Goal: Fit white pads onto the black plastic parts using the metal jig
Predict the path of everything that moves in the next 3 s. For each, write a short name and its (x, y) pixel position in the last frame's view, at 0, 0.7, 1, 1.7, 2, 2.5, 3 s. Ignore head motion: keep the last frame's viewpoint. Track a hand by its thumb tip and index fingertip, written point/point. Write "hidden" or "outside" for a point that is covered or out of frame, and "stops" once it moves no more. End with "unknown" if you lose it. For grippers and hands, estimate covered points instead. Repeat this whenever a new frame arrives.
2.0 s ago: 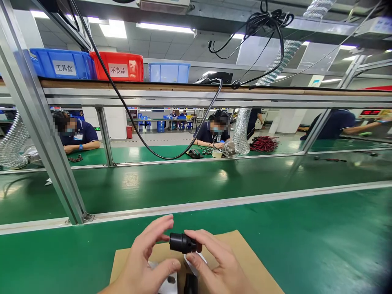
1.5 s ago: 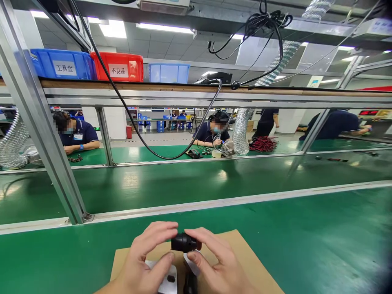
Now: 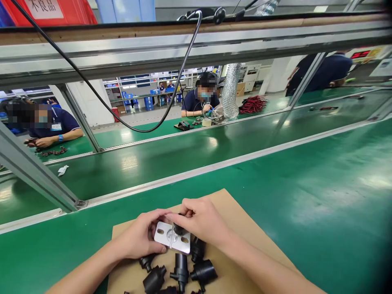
black plastic pump housing: (180, 226) (175, 233) (174, 230) (171, 227) (171, 227) hidden hidden
slotted metal jig base: (172, 237) (174, 241) (173, 241) (171, 233) (171, 229) (163, 235) (163, 235)
square metal press block: hidden hidden hidden (187, 218) (192, 211) (167, 229) (165, 235)
left hand: (166, 254)/(171, 221) (169, 252)/(169, 215) (170, 251)/(170, 216) (168, 248)/(169, 217) (167, 245)/(167, 217) (172, 252)/(168, 221) (168, 250)/(161, 202)
right hand: (170, 214)/(186, 222) (167, 223)/(181, 226) (176, 236)/(165, 229) (203, 233)/(178, 211) (196, 224)/(192, 208) (175, 238)/(166, 217) (181, 249)/(154, 218)

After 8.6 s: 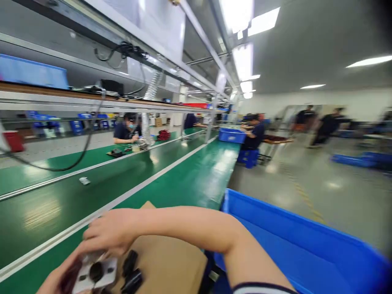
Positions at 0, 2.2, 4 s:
black plastic pump housing: (96, 271) (130, 204) hidden
slotted metal jig base: (96, 275) (91, 283) outside
bunch of black plastic parts: (130, 275) (130, 275) outside
left hand: (91, 277)/(91, 242) outside/(92, 262) unknown
right hand: (104, 250)/(89, 245) (124, 205)/(131, 206) outside

